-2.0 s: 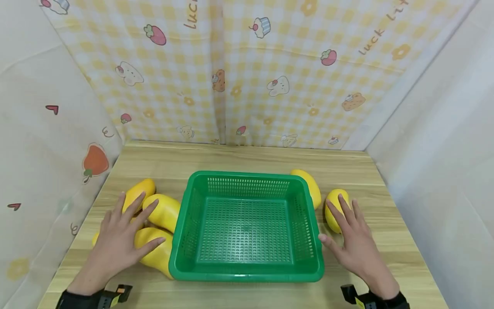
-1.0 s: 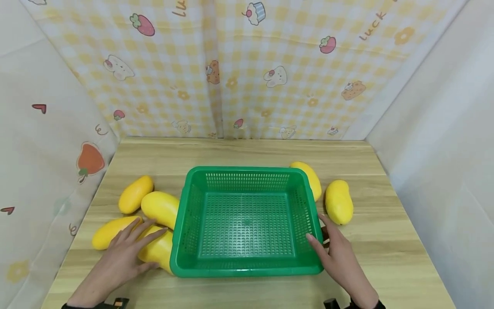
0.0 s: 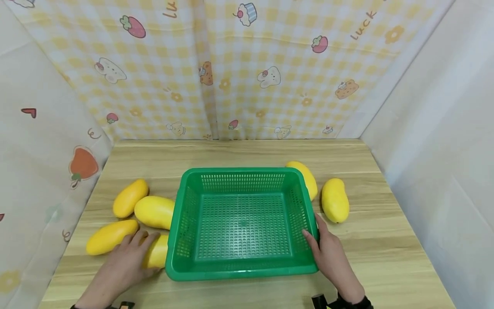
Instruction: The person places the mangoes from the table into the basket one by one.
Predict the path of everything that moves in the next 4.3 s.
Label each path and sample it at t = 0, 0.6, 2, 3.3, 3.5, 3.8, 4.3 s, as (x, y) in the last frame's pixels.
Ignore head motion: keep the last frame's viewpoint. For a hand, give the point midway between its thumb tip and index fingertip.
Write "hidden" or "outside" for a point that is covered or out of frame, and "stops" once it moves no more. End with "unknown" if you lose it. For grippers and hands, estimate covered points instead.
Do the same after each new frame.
large yellow mango: (154, 251) (140, 244) (191, 179) (228, 190) (229, 192) (227, 194) (227, 198)
left hand: (155, 255) (129, 247) (180, 182) (224, 193) (224, 194) (224, 195) (225, 198)

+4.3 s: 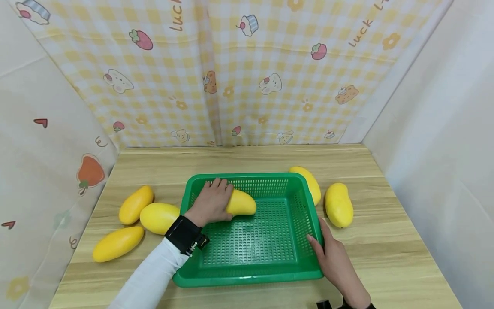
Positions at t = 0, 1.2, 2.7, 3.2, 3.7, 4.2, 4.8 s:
long orange-yellow mango: (118, 244) (118, 244) (118, 244) (118, 244) (118, 244) (118, 244) (127, 238)
left hand: (229, 203) (227, 204) (216, 198) (183, 196) (153, 205) (136, 221) (130, 236)

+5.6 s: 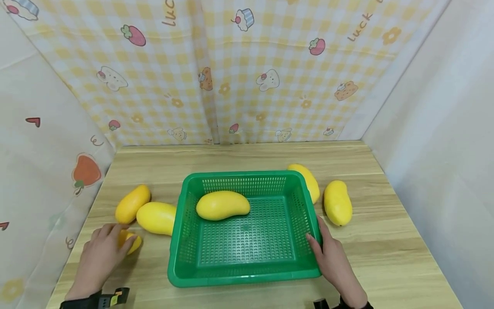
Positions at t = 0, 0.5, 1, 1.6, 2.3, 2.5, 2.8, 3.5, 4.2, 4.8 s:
left hand: (127, 236) (118, 219) (114, 211) (122, 203) (124, 207) (133, 211) (133, 209) (133, 205) (126, 207) (125, 202)

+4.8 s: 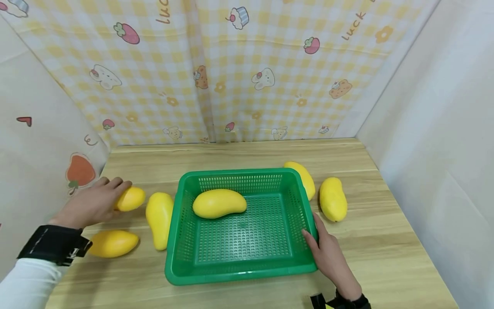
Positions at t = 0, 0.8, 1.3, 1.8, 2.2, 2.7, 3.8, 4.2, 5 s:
small orange-yellow mango: (127, 199) (157, 179) (185, 175) (216, 176) (235, 178) (254, 187) (271, 201) stops
left hand: (121, 202) (152, 181) (179, 179) (212, 178) (231, 179) (250, 184) (268, 201) stops

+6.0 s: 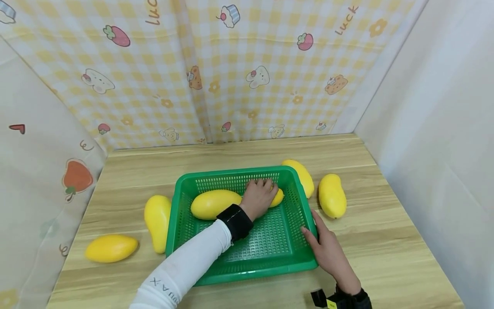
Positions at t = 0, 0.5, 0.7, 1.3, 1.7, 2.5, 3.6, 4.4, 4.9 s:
large yellow mango: (157, 221) (157, 221) (157, 221) (157, 221) (157, 221) (157, 221) (159, 222) (153, 213) (144, 200)
left hand: (270, 191) (272, 183) (267, 180) (233, 176) (192, 177) (149, 201) (157, 216) (146, 213) (131, 201)

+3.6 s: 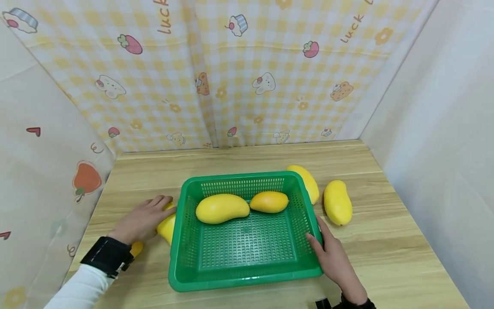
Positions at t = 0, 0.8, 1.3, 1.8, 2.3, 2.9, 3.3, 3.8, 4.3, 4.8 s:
large yellow mango: (168, 222) (161, 214) (154, 201) (149, 191) (178, 197) (213, 206) (225, 211) (232, 221) (233, 226) (233, 230)
left hand: (163, 218) (153, 215) (138, 203) (134, 195) (163, 201) (198, 207) (214, 214) (222, 224) (223, 234) (223, 239)

